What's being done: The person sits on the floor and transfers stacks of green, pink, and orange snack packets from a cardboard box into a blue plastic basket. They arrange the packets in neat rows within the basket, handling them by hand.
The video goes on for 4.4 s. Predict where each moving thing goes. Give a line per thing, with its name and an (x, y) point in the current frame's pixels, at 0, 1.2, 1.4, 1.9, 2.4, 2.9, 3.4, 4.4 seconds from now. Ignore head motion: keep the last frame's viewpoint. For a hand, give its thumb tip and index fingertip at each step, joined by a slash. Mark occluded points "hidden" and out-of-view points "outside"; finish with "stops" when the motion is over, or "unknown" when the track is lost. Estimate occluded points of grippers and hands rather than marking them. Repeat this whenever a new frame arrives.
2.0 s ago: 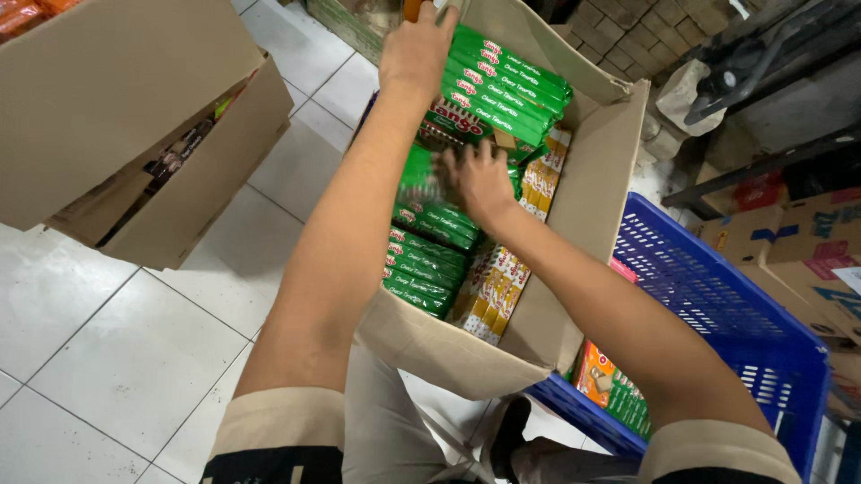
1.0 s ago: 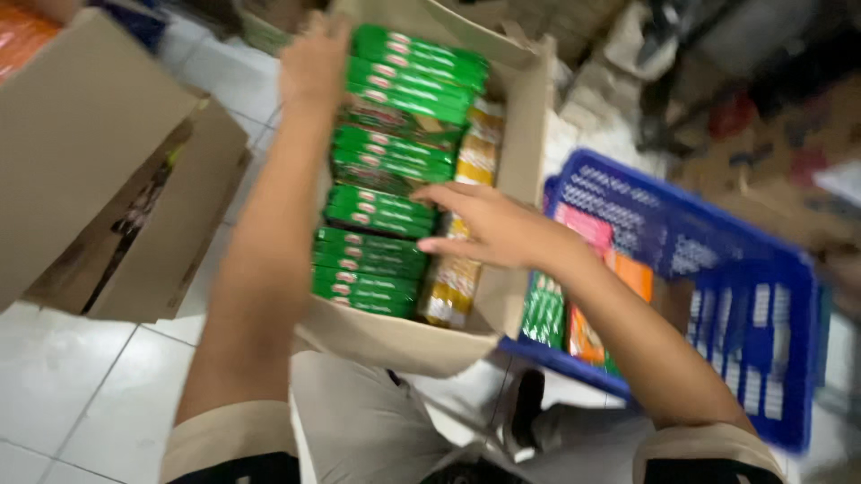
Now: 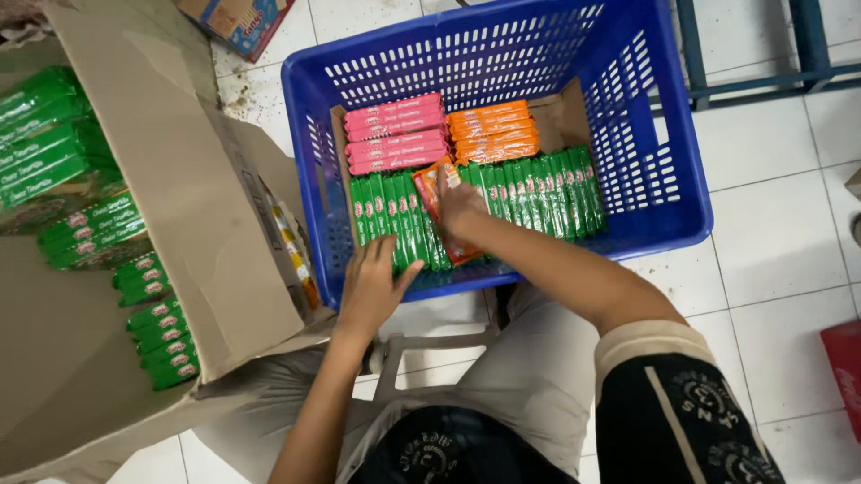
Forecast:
green Tango wafer stack: (474, 202) (471, 216) (478, 208) (433, 187) (253, 341) (21, 374) (100, 345) (116, 343)
orange Tango wafer packet: (448, 211) (519, 195) (519, 202) stops
left hand: (425, 273)/(400, 244) (418, 265)/(402, 261) (417, 265)/(401, 261) (357, 289)/(359, 225) outside/(69, 427) (21, 378)/outside (76, 353)/(89, 353) (226, 308)/(164, 271)
right hand: (436, 252)/(444, 184) (441, 206)/(460, 171) (454, 204)/(469, 162) (490, 172)/(516, 116) (439, 247)/(427, 180) (467, 212)/(468, 210) (450, 239)/(470, 213) (420, 251)/(449, 224)

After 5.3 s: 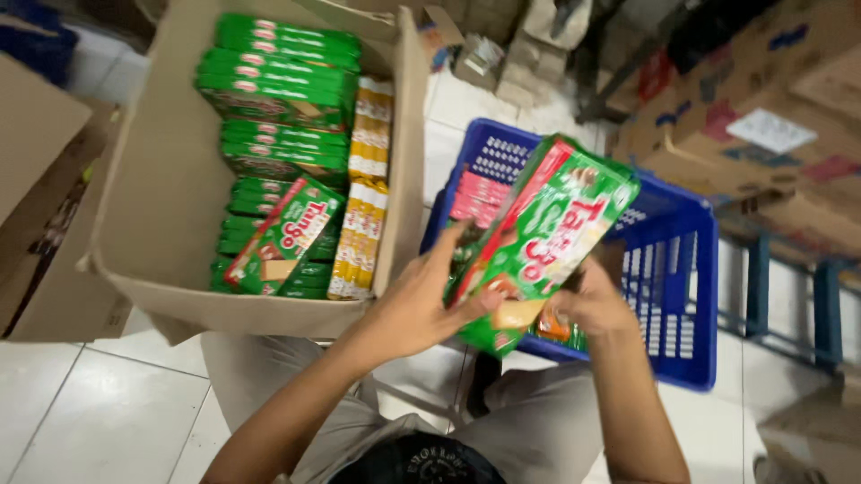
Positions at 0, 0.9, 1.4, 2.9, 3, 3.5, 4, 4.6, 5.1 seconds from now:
green Tango wafer stack: (541, 242) (285, 216) (281, 226) (275, 202) (275, 202) (275, 202) (275, 202) (282, 207) (286, 203)
green Tango wafer stack: hidden (488, 276) (482, 278) (476, 225) (413, 181) (357, 123) (360, 112) (370, 124) (370, 124)
left hand: (499, 314)/(473, 227) (286, 234)/(245, 184) (277, 253)/(279, 240) (460, 265)/(435, 197) (397, 220)/(365, 151) (379, 126)/(318, 80) (375, 143)/(339, 93) (319, 229)/(276, 200) (312, 243)/(292, 228)
right hand: (551, 314)/(549, 259) (501, 271)/(500, 271) (462, 282)/(500, 263) (524, 303)/(524, 221) (518, 289)/(518, 208) (496, 317)/(508, 294) (436, 278)/(453, 235) (443, 290)/(444, 260) (432, 271)/(455, 255)

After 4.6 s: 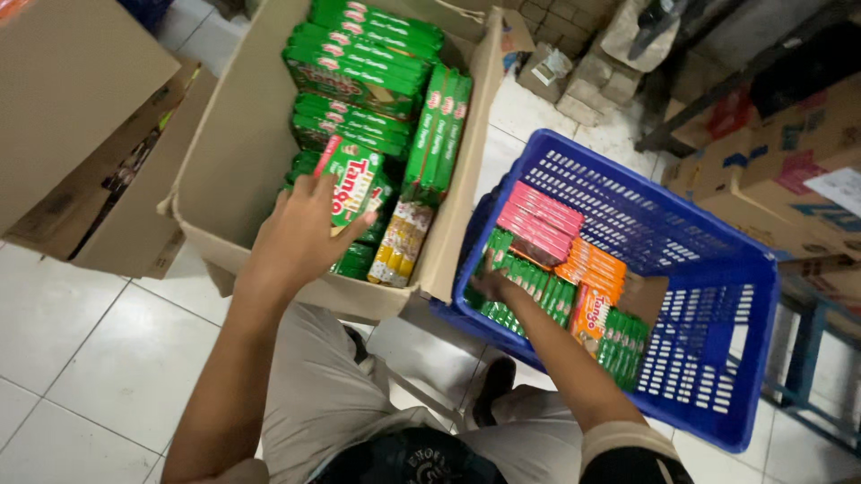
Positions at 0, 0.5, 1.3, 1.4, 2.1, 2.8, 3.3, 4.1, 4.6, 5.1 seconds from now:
green Tango wafer stack: (360, 213) (360, 213) (360, 213) (360, 213) (360, 213) (360, 213) (360, 213) (360, 213) (333, 218) (352, 231)
green Tango wafer stack: (346, 191) (343, 185) (339, 183) (341, 180) (329, 179) (328, 178) (340, 173) (277, 132) (205, 100) (180, 95)
green Tango wafer stack: (490, 269) (494, 268) (582, 242) (565, 218) (294, 82) (319, 87) stops
left hand: (376, 218)/(339, 183) (361, 228)/(343, 210) (351, 224)/(333, 191) (351, 227)/(341, 199) (369, 233)/(340, 215) (364, 233)/(336, 214) (371, 225)/(322, 165) (269, 180)/(239, 131) (224, 129)/(227, 119) (204, 120)/(195, 95)
right hand: (472, 296)/(478, 267) (465, 276)/(490, 264) (606, 262)/(609, 236) (575, 244)/(602, 187) (326, 118)/(304, 60) (336, 123)/(320, 67) (322, 86)/(342, 51) (361, 17)/(361, 20) (327, 222)/(349, 198) (292, 183)/(289, 197)

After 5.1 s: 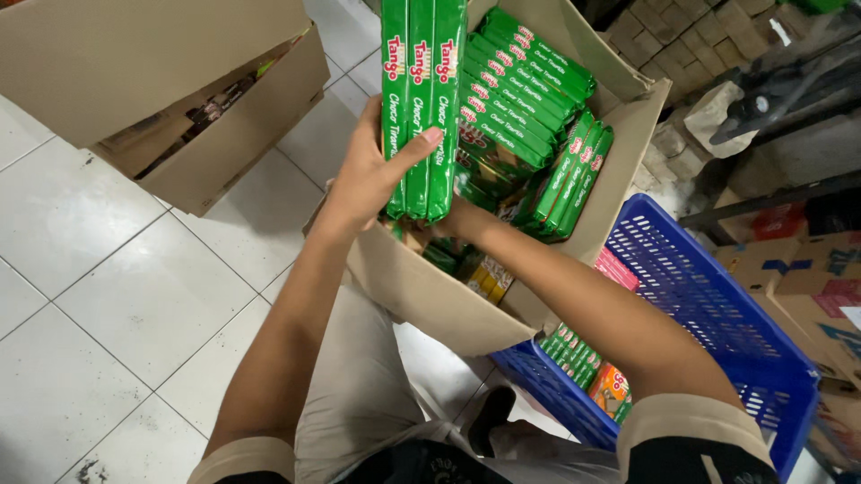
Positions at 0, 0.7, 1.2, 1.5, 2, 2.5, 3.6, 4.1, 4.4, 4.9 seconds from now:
green Tango wafer stack: (421, 105) (429, 99) (434, 97) (446, 109) (465, 115) (480, 106) (490, 150) (480, 147) (488, 147) (488, 147)
left hand: (442, 138)/(415, 102) (451, 136)/(421, 89) (446, 135)/(413, 88) (449, 136)/(413, 88) (457, 145)/(423, 94) (482, 163)/(424, 89) (443, 156)/(421, 119) (458, 180)/(432, 169) (453, 198)/(430, 183) (449, 202)/(430, 189)
right hand: (404, 183)/(391, 193) (437, 171)/(431, 148) (436, 170)/(430, 169) (450, 205)/(455, 152) (444, 204)/(455, 165) (515, 120)/(492, 113) (476, 180)/(465, 107) (463, 179)/(454, 122) (469, 150)/(498, 94) (539, 153)/(579, 141)

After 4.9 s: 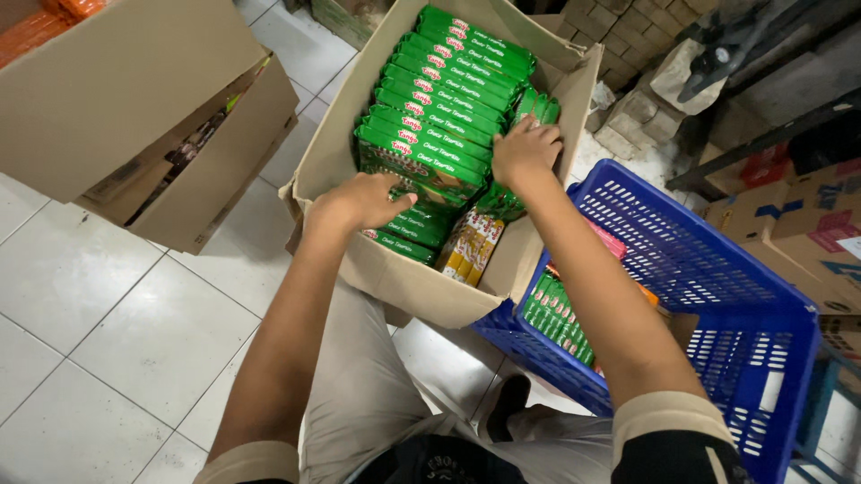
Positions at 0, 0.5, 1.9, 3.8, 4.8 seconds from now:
green Tango wafer stack: (522, 151) (521, 156) (432, 153) (422, 153) (422, 153)
pink Tango wafer stack: hidden hidden hidden (579, 267) (638, 289)
left hand: (415, 203)/(398, 194) (415, 194)/(390, 190) (366, 137)/(351, 141) unknown
right hand: (499, 143)/(537, 125) (513, 141)/(559, 97) (397, 232)/(386, 204) (605, 305)/(628, 282) (647, 328)/(665, 293)

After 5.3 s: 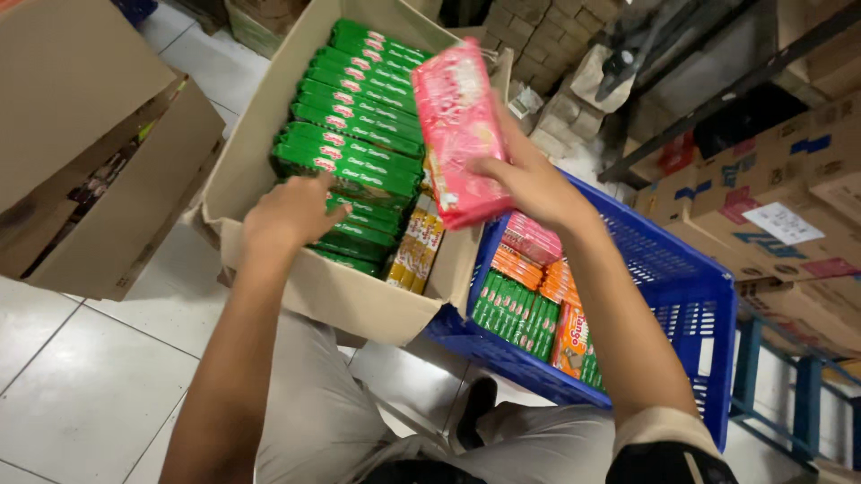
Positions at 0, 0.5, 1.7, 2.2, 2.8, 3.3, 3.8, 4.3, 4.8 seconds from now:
pink Tango wafer stack: (534, 238) (534, 238) (534, 238) (529, 231) (534, 224) (584, 148) (422, 207) (429, 223) (428, 248)
left hand: (347, 218)/(330, 195) (353, 220)/(341, 202) (347, 237)/(339, 193) (344, 234)/(333, 186) (352, 231)/(336, 190) (358, 215)/(341, 192) (357, 205)/(346, 203) (337, 306)/(327, 291) (395, 323)/(373, 267)
right hand: (455, 172)/(485, 105) (457, 114)/(484, 96) (585, 186)/(586, 181) (521, 256)/(542, 228) (535, 257)/(556, 238) (571, 183)/(624, 138) (405, 209)/(451, 144) (407, 219)/(458, 160) (397, 212)/(457, 178)

